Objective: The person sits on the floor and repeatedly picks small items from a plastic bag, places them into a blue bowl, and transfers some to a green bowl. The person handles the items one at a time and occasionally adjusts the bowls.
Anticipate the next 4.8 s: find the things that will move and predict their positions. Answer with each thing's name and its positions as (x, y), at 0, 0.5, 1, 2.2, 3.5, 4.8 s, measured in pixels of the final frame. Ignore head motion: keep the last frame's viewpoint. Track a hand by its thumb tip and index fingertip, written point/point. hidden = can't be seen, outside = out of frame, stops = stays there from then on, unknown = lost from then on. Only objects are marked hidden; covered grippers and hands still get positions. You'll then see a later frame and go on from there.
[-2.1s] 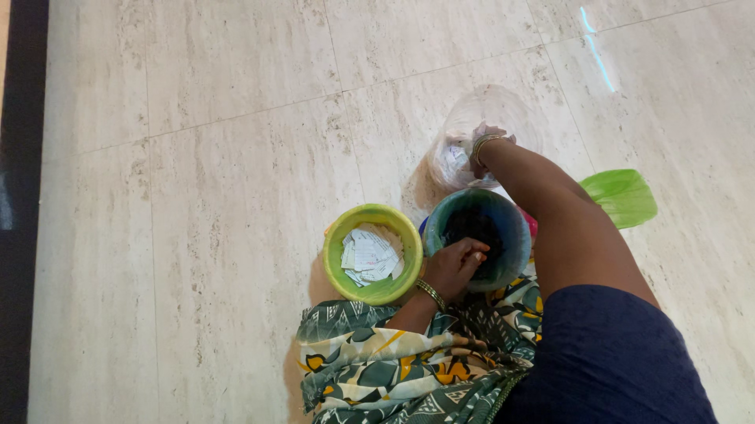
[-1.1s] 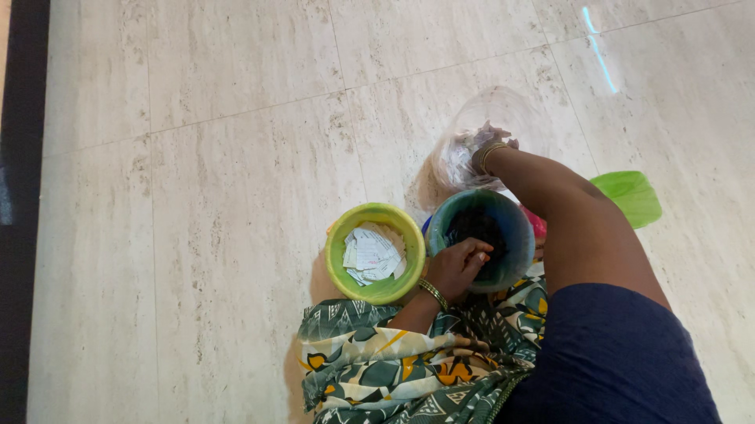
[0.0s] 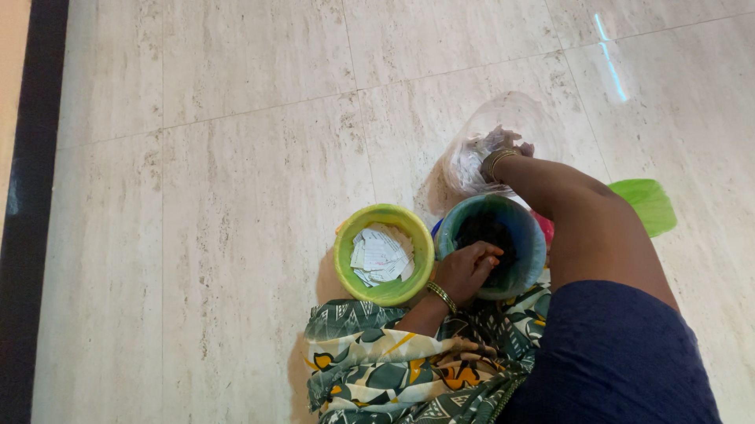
right hand: (501, 175)/(494, 146) (500, 170)/(487, 146) (475, 160)/(473, 164) (490, 180)/(493, 160) (496, 179)/(496, 164) (501, 171)/(496, 163)

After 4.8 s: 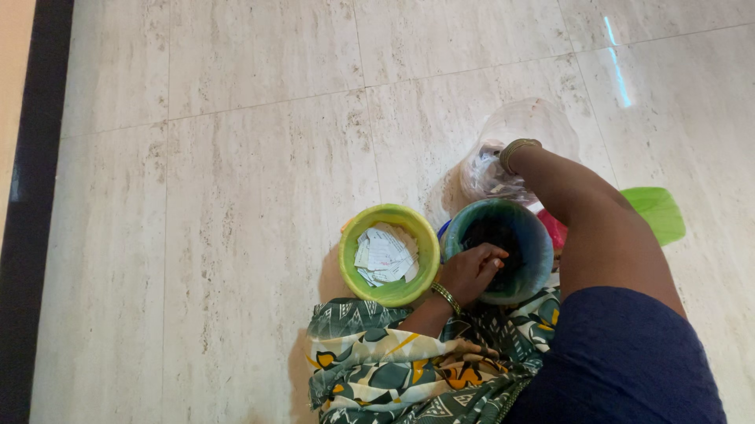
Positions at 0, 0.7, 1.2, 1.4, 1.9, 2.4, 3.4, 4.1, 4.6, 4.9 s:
small clear plastic scrap: hidden hidden hidden (523, 219) (500, 258) (492, 248) (477, 258) stops
left hand: (497, 261)/(502, 255) (497, 261)/(502, 254) (496, 260)/(501, 252) (502, 270)/(506, 263) (502, 278)/(493, 257) (494, 261)/(478, 244) (479, 266)/(474, 253) stops
right hand: (508, 175)/(504, 166) (483, 168)/(477, 164) (495, 178)/(496, 177) (527, 228)/(522, 228) (526, 242)/(519, 231) (509, 245)/(504, 237) (493, 256)/(488, 246) (491, 266)/(487, 248) stops

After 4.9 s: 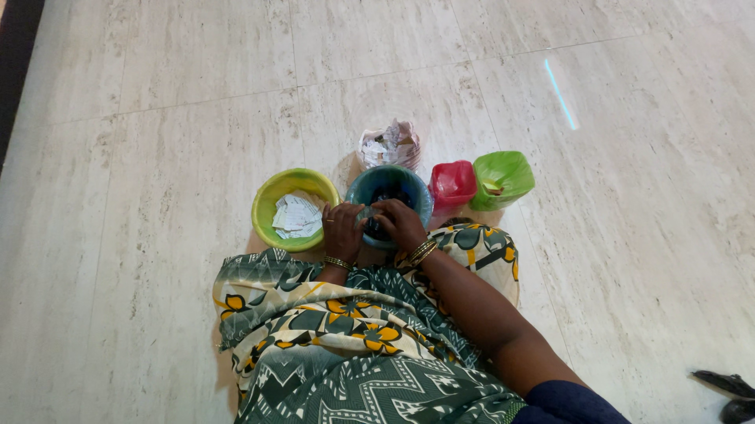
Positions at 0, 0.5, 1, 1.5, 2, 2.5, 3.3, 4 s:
small clear plastic scrap: (366, 213) (365, 213) (371, 215) (376, 216) (369, 214) (371, 214) (408, 179) hidden
right hand: (376, 217)/(376, 204) (377, 217)/(375, 207) (381, 212)/(382, 211) (383, 209)/(384, 217) (382, 220)/(376, 200) (383, 215)/(380, 206) (419, 183)/(421, 179) (456, 182)/(459, 183)

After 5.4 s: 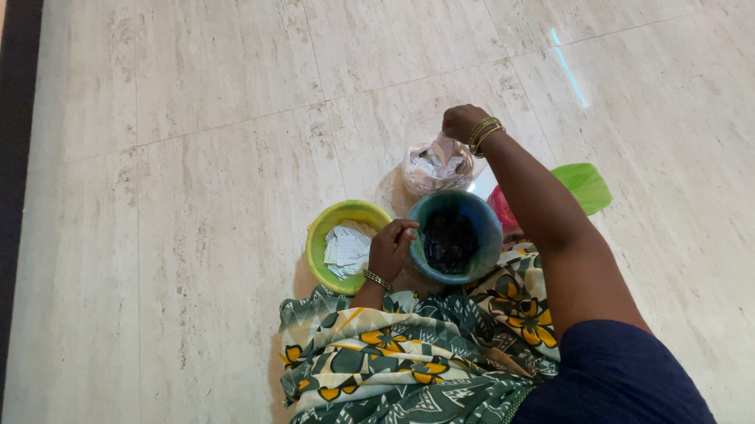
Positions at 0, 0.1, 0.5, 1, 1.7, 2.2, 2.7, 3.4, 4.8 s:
paper slip with red writing: (445, 147) (452, 145) (452, 151) (471, 151) (434, 233) (431, 234) (433, 239) (424, 248) (427, 244)
left hand: (409, 230)/(415, 226) (409, 230)/(415, 225) (409, 230)/(415, 226) (411, 231)/(416, 225) (418, 237)/(415, 238) (412, 234)/(410, 229) (416, 239)/(414, 235) (409, 244)/(402, 230) (413, 260)/(418, 249)
right hand: (446, 129)/(448, 130) (454, 128)/(448, 128) (453, 140)/(462, 135) (471, 134)/(476, 136) (458, 230)/(458, 229) (457, 236)/(456, 235) (455, 239)/(453, 226) (451, 269)/(441, 257) (454, 256)/(443, 238)

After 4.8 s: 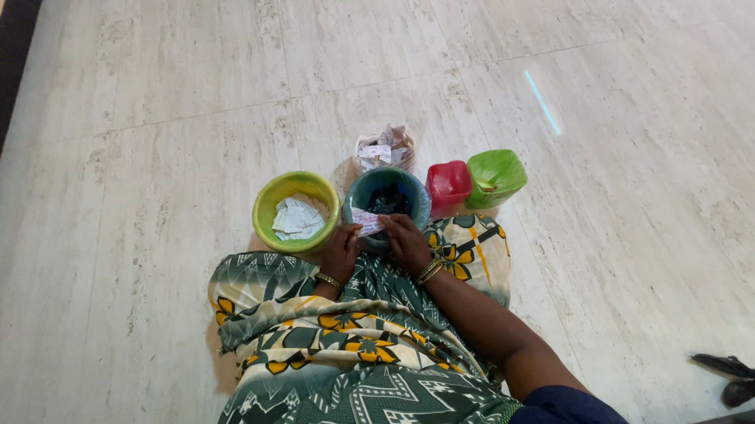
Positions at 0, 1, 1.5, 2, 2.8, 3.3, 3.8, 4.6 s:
right hand: (392, 234)/(382, 215) (389, 236)/(381, 217) (390, 236)/(381, 218) (391, 237)/(382, 219) (397, 238)/(386, 218) (394, 234)/(391, 230) (394, 234)/(391, 232) (401, 226)/(401, 224)

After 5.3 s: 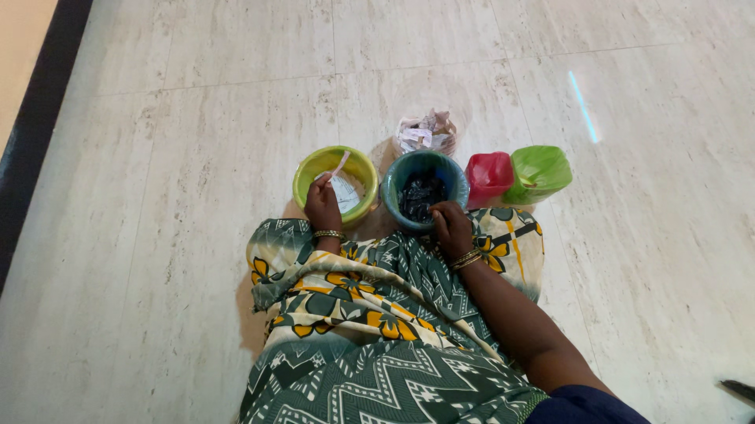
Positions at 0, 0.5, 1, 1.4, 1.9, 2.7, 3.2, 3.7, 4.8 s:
paper slip with red writing: (340, 165) (332, 188) stops
paper scrap with purple writing: (416, 137) (416, 137) (416, 137) (416, 137) (409, 133) (439, 116) (417, 189) (415, 214) (415, 213)
left hand: (328, 182)/(328, 174) (306, 183)/(302, 175) (328, 168)/(324, 162) (336, 173)/(333, 166) (343, 177)/(347, 174) (363, 178)/(366, 173) (408, 213)/(404, 190) (400, 217)/(407, 211) (401, 215)/(399, 212)
right hand: (437, 212)/(434, 209) (437, 212)/(433, 209) (443, 205)/(440, 202) (459, 145)/(456, 141) (416, 141)/(413, 138) (461, 117)/(457, 109) (432, 198)/(427, 184) (428, 216)/(420, 199) (424, 218)/(427, 209)

